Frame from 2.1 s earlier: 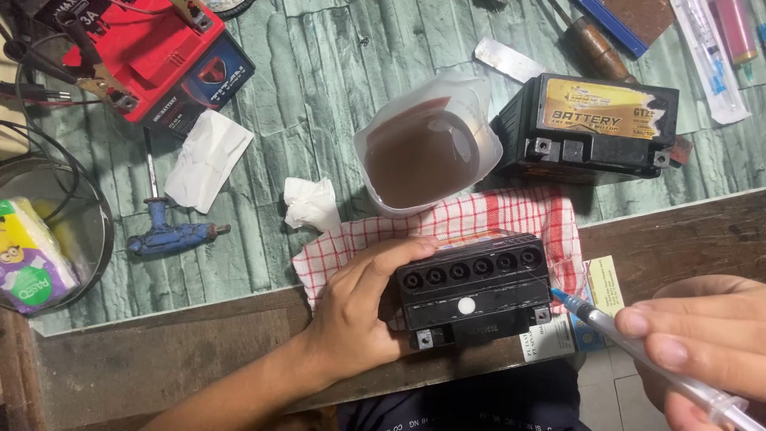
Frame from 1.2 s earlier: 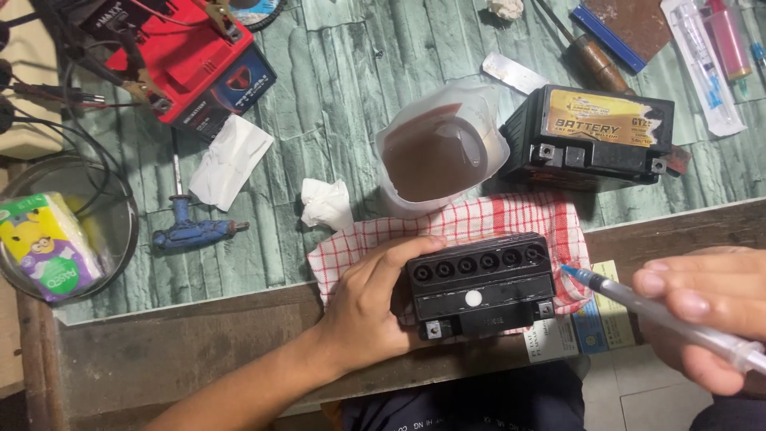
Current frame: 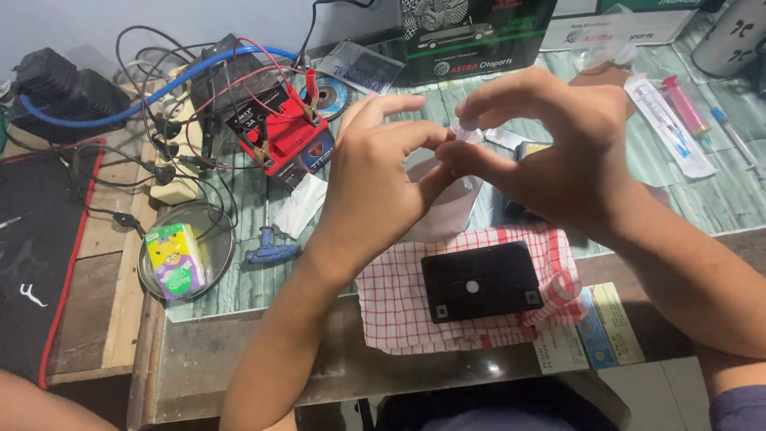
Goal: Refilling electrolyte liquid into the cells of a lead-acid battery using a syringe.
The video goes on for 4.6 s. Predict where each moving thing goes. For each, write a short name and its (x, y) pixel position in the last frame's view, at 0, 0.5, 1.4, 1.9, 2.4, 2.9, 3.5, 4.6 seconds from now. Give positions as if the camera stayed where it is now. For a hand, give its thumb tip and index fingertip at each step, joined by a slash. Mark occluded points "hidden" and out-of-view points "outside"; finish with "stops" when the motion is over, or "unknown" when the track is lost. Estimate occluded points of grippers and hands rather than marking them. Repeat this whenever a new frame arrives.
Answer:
clear syringe with blue needle hub: (464, 134) (464, 128) (462, 135) (467, 133) (472, 133) (476, 133) stops
left hand: (466, 159)/(449, 147) (478, 161)/(449, 146) (470, 158)/(439, 165) (477, 156)/(447, 163) (483, 157)/(460, 153) (482, 161)/(459, 155) (477, 166)/(457, 166) (473, 169)/(454, 167)
right hand: (437, 148)/(469, 112) (444, 142)/(456, 117) (452, 114)/(465, 112) (463, 101)/(476, 102) (472, 87)/(488, 95) (482, 81)/(501, 85) (492, 67)/(514, 75) (489, 76)/(508, 81)

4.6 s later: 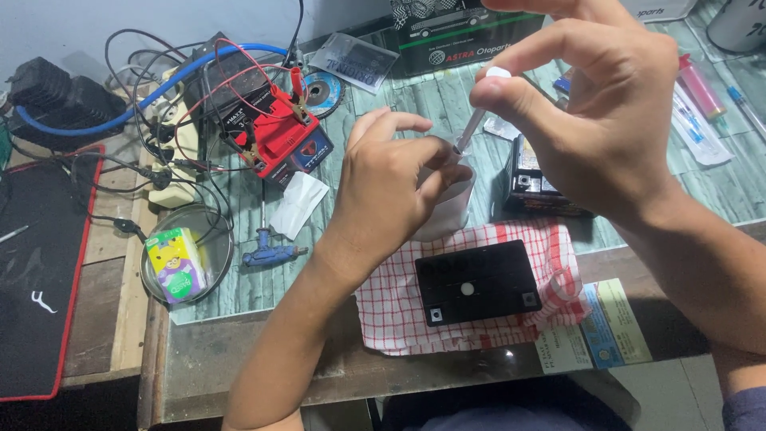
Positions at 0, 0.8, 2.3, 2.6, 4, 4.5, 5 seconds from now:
clear syringe with blue needle hub: (464, 139) (465, 139) (453, 132) (440, 116) (682, 351) (674, 373) (666, 395)
left hand: (463, 169)/(443, 167) (463, 168)/(444, 164) (466, 159)/(441, 153) (441, 161)/(424, 136) (456, 320)/(431, 239) (453, 300)/(435, 243) (448, 292)/(436, 243)
right hand: (469, 74)/(491, 78) (468, 77)/(494, 76) (475, 75)/(485, 50) (419, 160)/(466, 38) (758, 346)/(701, 318) unknown

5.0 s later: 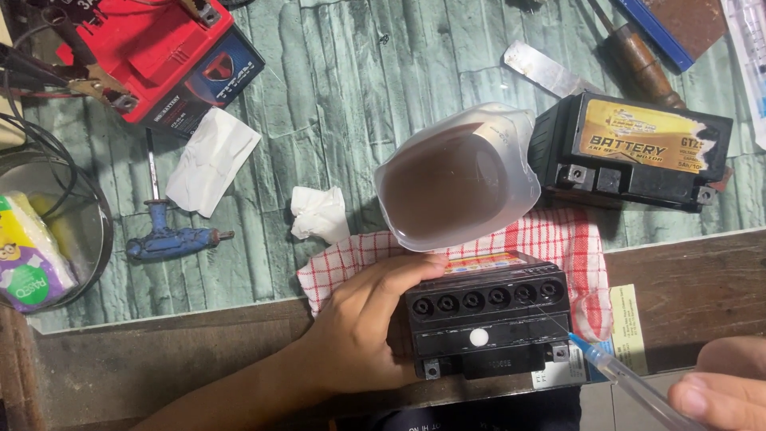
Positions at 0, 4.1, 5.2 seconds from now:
right hand: (673, 392)/(676, 397) (666, 402)/outside outside/(670, 377)

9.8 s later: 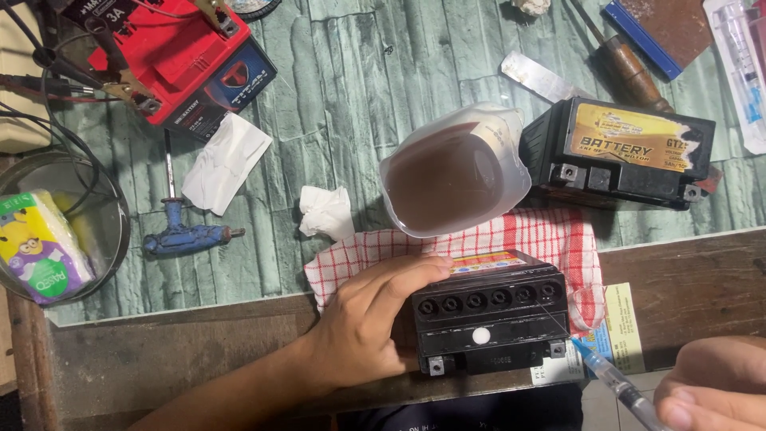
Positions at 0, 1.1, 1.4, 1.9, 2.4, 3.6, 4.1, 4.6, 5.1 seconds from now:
clear syringe with blue needle hub: (625, 389) (627, 390) (627, 390) (627, 389) (625, 390) (615, 393) (614, 389) (711, 291) (725, 321)
right hand: (664, 421)/(657, 406) (665, 430)/(656, 375) (652, 401)/(659, 418) (660, 430)/(653, 388) (653, 401)/(660, 428) (648, 407)/(666, 375) (655, 382)/(691, 393) (740, 274)/(746, 307) (668, 311)/(669, 307)

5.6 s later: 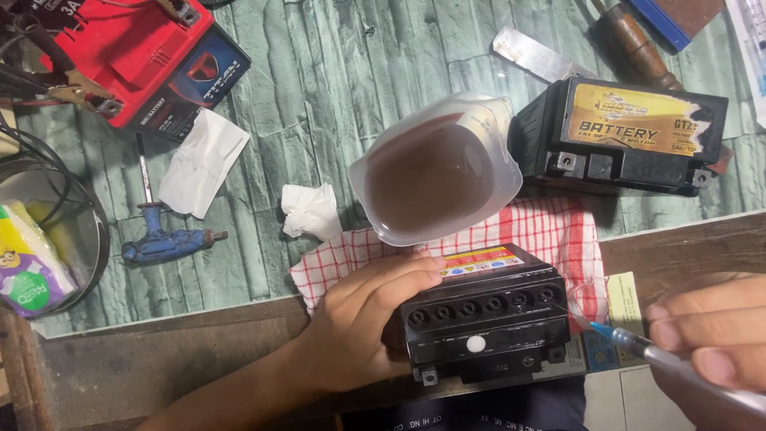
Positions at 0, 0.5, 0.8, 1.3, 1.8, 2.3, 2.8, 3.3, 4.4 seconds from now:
clear syringe with blue needle hub: (682, 368) (656, 372) (659, 372) (628, 373) (654, 376) (652, 378) (682, 344) (742, 348) (575, 220)
black battery with six open cell holes: (483, 317) (483, 318) (481, 319) (479, 319) (478, 318) (479, 319) (477, 314) (483, 347) outside
left hand: (444, 340)/(434, 274) (448, 345)/(433, 276) (446, 341)/(430, 275) (448, 348)/(430, 274) (451, 354)/(429, 273) (451, 352)/(428, 274) (442, 336)/(424, 262) (455, 399)/(427, 283) (546, 248)/(516, 213)
right hand: (678, 380)/(706, 362) (698, 409)/(698, 384) (733, 405)/(677, 364) (718, 418)/(627, 358) (741, 421)/(655, 364) outside/(660, 368) (730, 411)/(718, 332) outside (546, 292)/(598, 215)

